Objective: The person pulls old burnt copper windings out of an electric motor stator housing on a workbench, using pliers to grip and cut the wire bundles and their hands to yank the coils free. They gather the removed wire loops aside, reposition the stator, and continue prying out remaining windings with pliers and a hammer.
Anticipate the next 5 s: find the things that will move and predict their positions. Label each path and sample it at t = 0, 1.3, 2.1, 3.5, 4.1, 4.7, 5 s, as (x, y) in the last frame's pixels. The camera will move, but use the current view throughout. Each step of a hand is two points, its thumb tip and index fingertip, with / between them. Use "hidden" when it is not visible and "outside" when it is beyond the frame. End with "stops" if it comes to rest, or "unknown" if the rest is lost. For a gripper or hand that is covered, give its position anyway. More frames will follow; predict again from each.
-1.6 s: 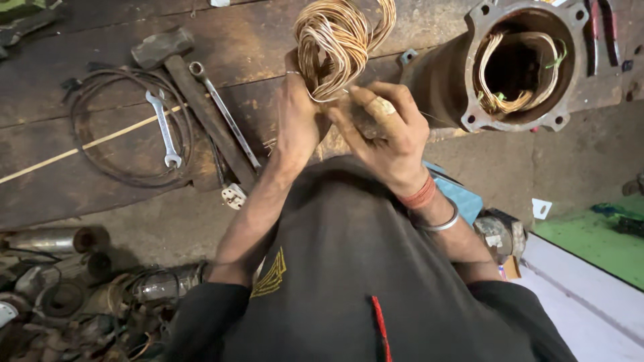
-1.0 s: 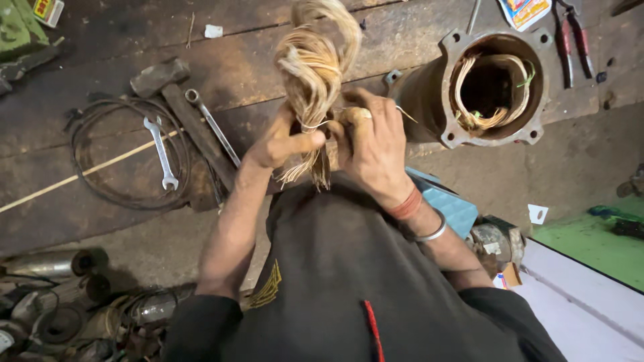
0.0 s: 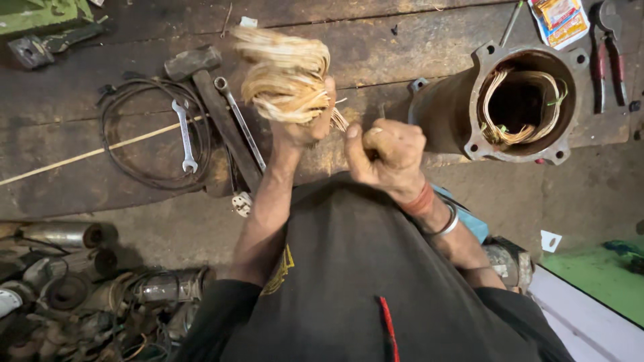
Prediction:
looped hank of copper wire: (289, 82) (283, 85) (304, 83) (336, 86) (316, 36) (313, 35) (290, 45)
left hand: (334, 88)/(332, 83) (325, 74)/(323, 96) (346, 110)/(334, 85) (337, 89)/(337, 71) (327, 35)/(336, 28) (322, 13)/(334, 13) outside/(322, 26)
right hand: (350, 125)/(373, 153) (374, 119)/(391, 136) (344, 139)/(338, 126) (332, 102)/(329, 107) (321, 89)/(313, 66) (307, 56)/(307, 75) (329, 95)/(319, 100)

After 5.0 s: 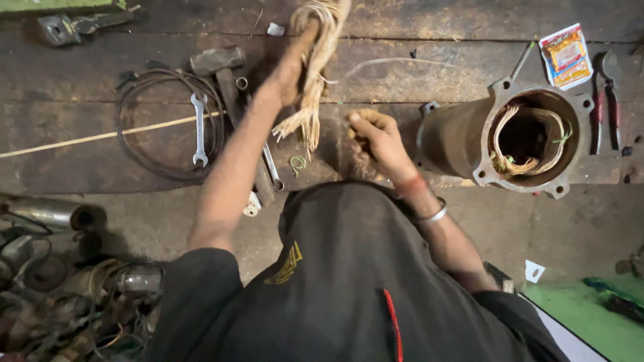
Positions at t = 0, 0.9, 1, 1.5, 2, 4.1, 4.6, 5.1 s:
looped hank of copper wire: (317, 55) (254, 60) stops
cylindrical motor stator housing: (508, 141) (550, 141) (546, 140) (562, 144) (579, 148) hidden hidden (540, 150)
frayed copper winding coil: (521, 165) (521, 165) (521, 165) (521, 165) (495, 162) hidden hidden (509, 139)
left hand: (327, 7)/(350, 42) (515, 179)/(521, 160) (519, 180)/(517, 160) unknown
right hand: (349, 107)/(338, 110) (513, 199)/(511, 197) (520, 199)/(519, 196) (553, 181)/(627, 133) (518, 167)/(558, 87) unknown

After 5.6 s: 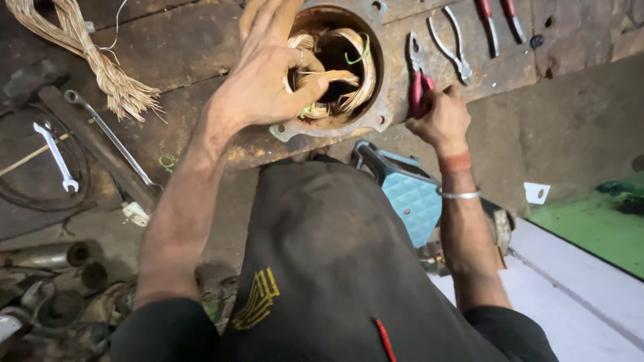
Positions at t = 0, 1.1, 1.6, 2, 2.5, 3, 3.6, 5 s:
cylindrical motor stator housing: (328, 72) (327, 81) (323, 79) (317, 78) (318, 73) (328, 88) (321, 88) (323, 69)
red-handled combination pliers: (419, 78) (377, 167) (368, 176) (368, 202) (368, 226) (365, 193) (333, 232) (359, 162)
frayed copper winding coil: (330, 77) (328, 95) (324, 110) (325, 125) (326, 153) (328, 132) (307, 165) (334, 93)
left hand: (323, 86)/(322, 71) (319, 101)/(320, 94) (317, 101)/(311, 87) (317, 106)/(308, 97) (320, 122)/(310, 102) (309, 156)/(309, 109) (294, 143)/(293, 113) (360, 114)/(337, 67)
right hand: (411, 115)/(421, 103) (383, 218)/(354, 176) (367, 247)/(357, 230) (368, 251)/(354, 236) (364, 250)/(349, 230) (355, 238)/(347, 239) (337, 233)/(332, 230) (399, 215)/(339, 169)

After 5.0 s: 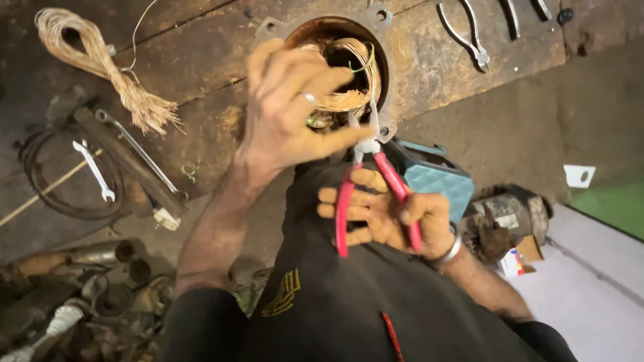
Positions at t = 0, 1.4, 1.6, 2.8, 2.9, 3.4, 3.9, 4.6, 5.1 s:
cylindrical motor stator housing: (327, 78) (329, 71) (325, 74) (326, 74) (326, 76) (329, 78) (329, 94) (330, 84) (331, 85)
red-handled combination pliers: (370, 166) (412, 179) (428, 193) (361, 169) (361, 158) (366, 158) (388, 233) (398, 142) (369, 228)
frayed copper winding coil: (340, 101) (354, 147) (362, 163) (329, 122) (328, 117) (321, 121) (320, 210) (341, 116) (327, 109)
left hand: (367, 120)/(341, 75) (357, 128)/(342, 121) (355, 134)/(334, 129) (341, 126)/(314, 106) (339, 121)/(323, 89) (332, 131)/(303, 98) (286, 169)/(297, 154) (322, 127)/(295, 124) (284, 95)/(297, 78)
right hand: (413, 219)/(351, 175) (411, 226)/(425, 228) (428, 233)/(436, 218) (371, 247)/(339, 186) (379, 236)/(341, 173) (344, 209)/(335, 202) (375, 237)/(379, 213) (413, 187)/(426, 170) (388, 268)/(366, 254)

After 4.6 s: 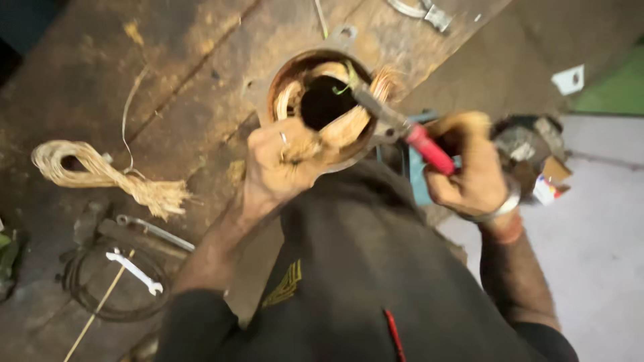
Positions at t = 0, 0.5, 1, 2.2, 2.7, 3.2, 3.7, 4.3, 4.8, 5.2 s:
cylindrical motor stator housing: (322, 106) (313, 98) (323, 104) (331, 114) (350, 119) (341, 111) (337, 113) (338, 119) (319, 101) (319, 101)
red-handled combination pliers: (404, 129) (410, 216) (438, 149) (406, 140) (427, 161) (412, 139) (396, 127) (428, 117) (436, 128) (437, 52)
frayed copper winding coil: (344, 129) (325, 127) (351, 137) (389, 88) (436, 118) (415, 100) (396, 63) (419, 74) outside (208, 277)
left hand: (331, 146)/(306, 154) (283, 132)/(288, 111) (326, 151)/(310, 146) (373, 136)/(355, 71) (372, 113)/(347, 69) (381, 110)/(336, 57) (384, 94)/(361, 69) (412, 81)/(381, 44) (488, 5)/outside (175, 331)/(207, 300)
right hand: (436, 163)/(441, 143) (444, 244)/(418, 241) (450, 200)/(425, 165) (447, 176)/(437, 158) (445, 190)/(431, 188) (442, 169)/(412, 150) (451, 168)/(437, 156) (420, 159)/(414, 163) (444, 150)/(422, 120) (420, 92)/(407, 67)

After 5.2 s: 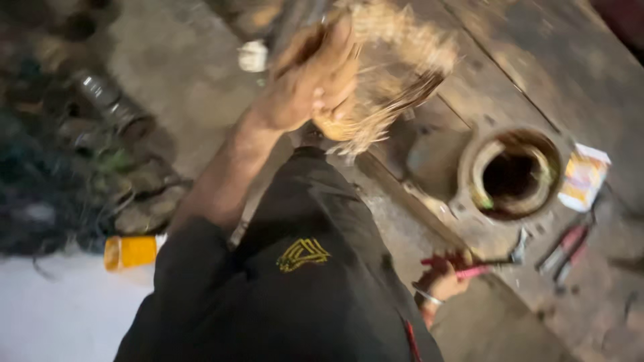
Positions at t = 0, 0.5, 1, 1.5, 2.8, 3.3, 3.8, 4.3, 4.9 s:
cylindrical motor stator housing: (493, 171) (493, 171) (493, 171) (493, 171) (490, 187) (446, 170) (389, 159) (374, 159) (480, 213)
red-handled combination pliers: (483, 265) (427, 236) (404, 229) (452, 273) hidden (494, 228) stops
frayed copper winding coil: (387, 75) (101, 39) hidden hidden hidden hidden hidden hidden hidden
left hand: (328, 34)/(345, 70) (57, 14)/(67, 30) outside/(97, 10) (295, 145)/(283, 143) (466, 253)/(477, 227) (465, 233)/(475, 175) (388, 176)/(366, 116) (369, 175)/(362, 111) (453, 168)/(447, 133)
right hand: (443, 256)/(464, 242) (430, 213)/(430, 210) (406, 212)/(405, 212) (447, 255)/(462, 254) (581, 259)/(566, 207) (460, 215)/(474, 170) (463, 170)/(468, 163) (411, 183)/(406, 175) (484, 228)/(494, 226)

